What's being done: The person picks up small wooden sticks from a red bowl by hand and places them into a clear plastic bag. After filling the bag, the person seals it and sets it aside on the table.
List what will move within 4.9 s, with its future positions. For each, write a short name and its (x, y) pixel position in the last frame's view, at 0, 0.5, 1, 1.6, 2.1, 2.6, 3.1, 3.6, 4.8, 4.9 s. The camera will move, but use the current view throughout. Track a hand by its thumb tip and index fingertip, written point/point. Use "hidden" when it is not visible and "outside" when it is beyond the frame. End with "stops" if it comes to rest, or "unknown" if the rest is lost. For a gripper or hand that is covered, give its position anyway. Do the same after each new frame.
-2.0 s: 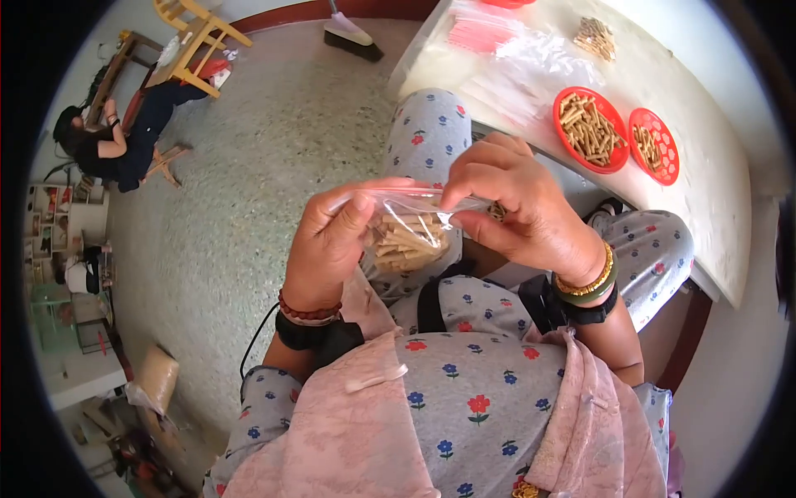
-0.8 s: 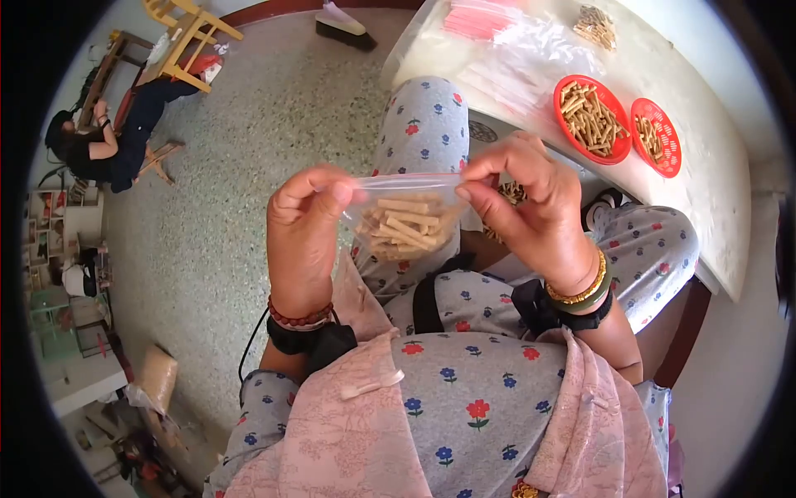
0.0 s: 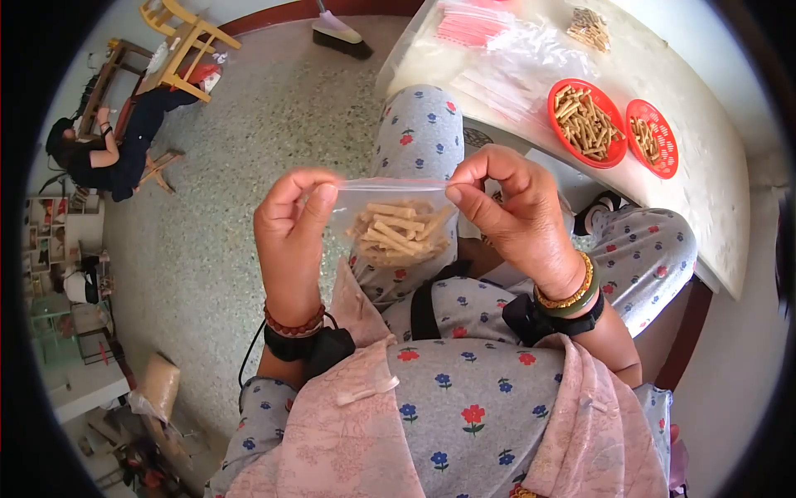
clear zip bag filled with wooden sticks: (396, 224) (410, 247) (405, 262) (422, 253) (426, 255) (442, 219) (412, 228) (417, 224) (398, 260) (398, 250)
left hand: (335, 190)/(337, 185) (400, 225)/(392, 195) (383, 238)/(377, 235) (408, 212)/(402, 207) (414, 211)/(404, 210) (392, 215)/(390, 199) (377, 189)/(384, 183) (385, 163)/(394, 165) (380, 196)/(379, 205) (384, 188)/(387, 193)
right hand: (451, 192)/(456, 189) (437, 208)/(444, 202) (430, 226)/(436, 223) (437, 206)/(440, 202) (428, 209)/(430, 204) (478, 162)/(475, 170) (460, 163)/(456, 172) (442, 176)/(440, 172) (405, 212)/(405, 216) (414, 198)/(416, 203)

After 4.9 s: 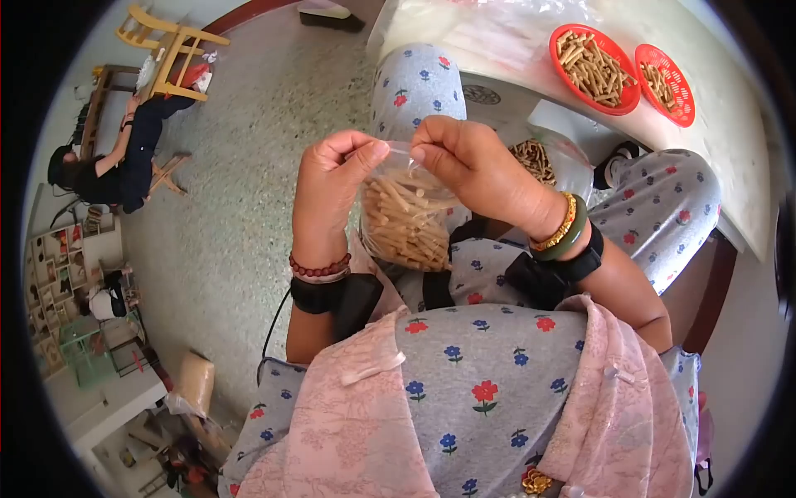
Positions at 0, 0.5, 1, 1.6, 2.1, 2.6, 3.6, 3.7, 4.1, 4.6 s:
clear zip bag filled with wooden sticks: (405, 212) (387, 199) (383, 210) (373, 215) (378, 211) (388, 205) (388, 204) (388, 203) (387, 202) (390, 192)
left hand: (384, 150)/(387, 154) (339, 131)/(357, 137) (351, 141)/(363, 159) (361, 137)/(371, 145) (376, 145)/(378, 155) (349, 130)/(359, 135) (389, 131)/(382, 139) (390, 130)/(384, 139) (396, 137)/(392, 136) (377, 121)/(378, 128)
right hand: (415, 155)/(419, 160) (412, 160)/(418, 157) (415, 165)/(421, 166) (401, 161)/(409, 163) (406, 154)/(412, 154) (408, 147)/(417, 155) (411, 144)/(415, 144) (413, 145)/(418, 143) (412, 145)/(416, 144) (427, 137)/(435, 136)

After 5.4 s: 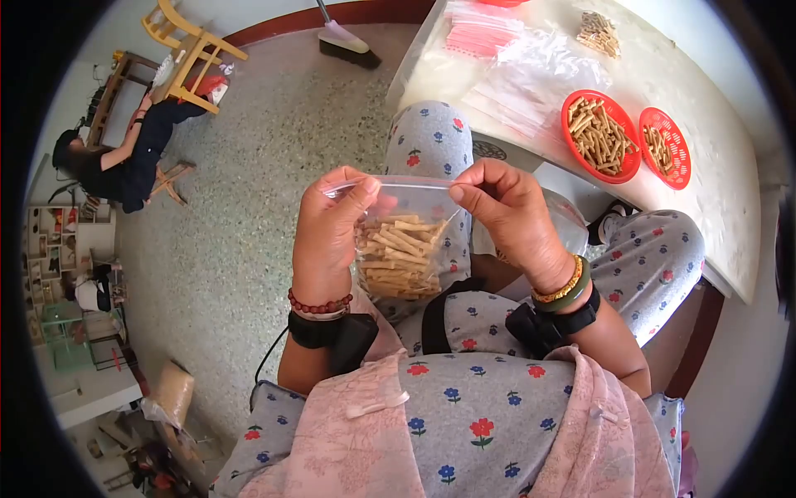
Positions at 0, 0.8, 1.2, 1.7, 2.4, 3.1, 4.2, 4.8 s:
clear zip bag filled with wooden sticks: (400, 242) (416, 251) (414, 249) (415, 247) (417, 242) (457, 228) (665, 55) (630, 49)
left hand: (372, 179)/(372, 187) (406, 197)/(404, 203) (377, 194)/(376, 203) (363, 187)/(363, 194) (351, 177)/(378, 173) (432, 202)/(461, 200) (531, 49)/(539, 49) (532, 55)/(533, 51)
right hand: (453, 190)/(455, 192) (443, 208)/(446, 205) (445, 207)/(449, 204) unknown

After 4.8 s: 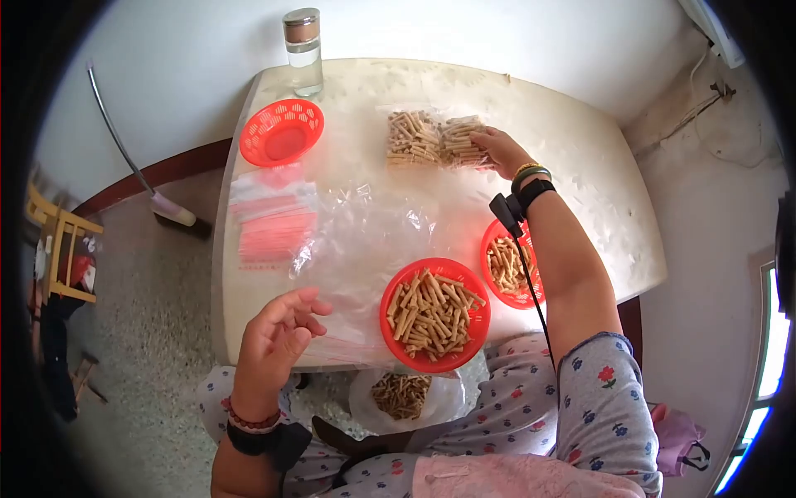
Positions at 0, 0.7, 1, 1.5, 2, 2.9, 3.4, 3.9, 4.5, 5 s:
empty clear zip bag: hidden hidden hidden (313, 319) (346, 326) (260, 254) (272, 256) (164, 260) (281, 312) (283, 310)
left hand: (308, 328)/(314, 291) (292, 331)/(295, 301) (270, 327)/(265, 304) (279, 344)/(273, 333) (327, 337)/(332, 324) (228, 288)/(237, 278) (242, 283)/(250, 270) (147, 310)/(146, 298) (323, 356)/(338, 340) (328, 356)/(323, 361)
right hand: (469, 132)/(466, 135) (520, 135)/(516, 135) (531, 218)/(512, 199) (428, 386)/(415, 361) (449, 408)/(436, 394) (422, 393)/(414, 376) (331, 359)/(314, 321) (338, 354)/(342, 324) (378, 325)/(381, 300) (481, 333)/(489, 333)

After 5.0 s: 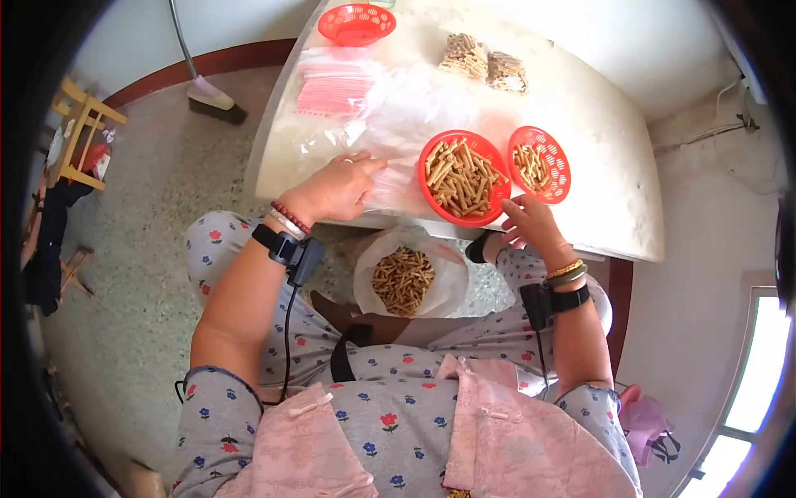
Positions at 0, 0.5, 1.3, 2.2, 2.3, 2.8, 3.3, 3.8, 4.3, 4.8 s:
empty clear zip bag: (332, 143) (333, 140) (337, 88) (397, 105) (402, 107) (385, 90) (401, 87) (390, 95) (393, 111) (399, 105)
red bowl full of wooden sticks: (464, 178) (466, 165) (444, 137) stops
left hand: (359, 196)/(353, 199) (363, 195)/(355, 199) (287, 95)/(284, 93) (378, 98)/(371, 59) (390, 119)/(373, 73) (349, 90)/(354, 57) (371, 97)/(388, 71) (405, 147)/(419, 123) (373, 129)/(378, 124) (377, 134)/(382, 132)
right hand: (502, 203)/(506, 213) (492, 189)/(479, 189) (469, 192)/(459, 192) (426, 119)/(421, 117) (425, 104)/(422, 100) (428, 107)/(429, 78) (420, 138)/(417, 130) (413, 138)/(412, 136) (422, 142)/(421, 138) (446, 122)/(437, 114)

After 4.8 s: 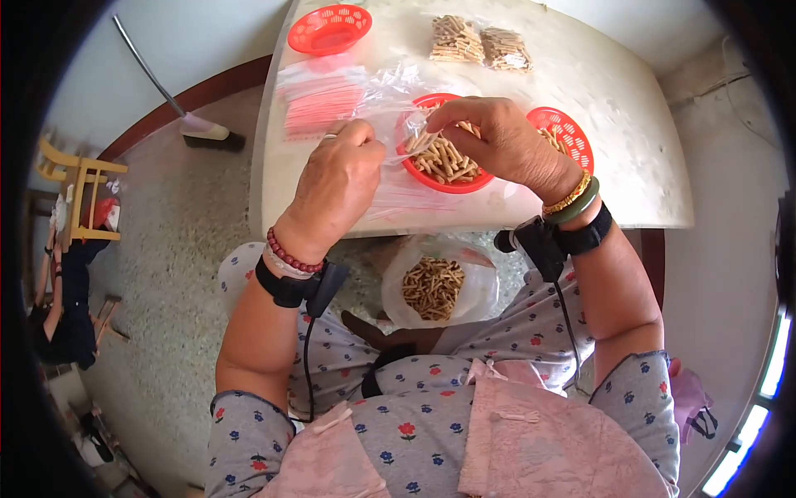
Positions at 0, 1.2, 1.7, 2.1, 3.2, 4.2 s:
small wooden stick: hidden hidden (431, 119) (461, 123) (400, 128) hidden
left hand: (371, 160)/(376, 158) (386, 120)/(381, 97) (385, 115)/(378, 114) (383, 115)/(377, 113) (383, 116)/(375, 115) (354, 106)/(350, 97)
right hand: (445, 133)/(434, 125) (426, 159)/(427, 152) (434, 131)/(435, 129) (459, 106)/(451, 103) (408, 135)/(409, 129) (433, 108)/(423, 90)

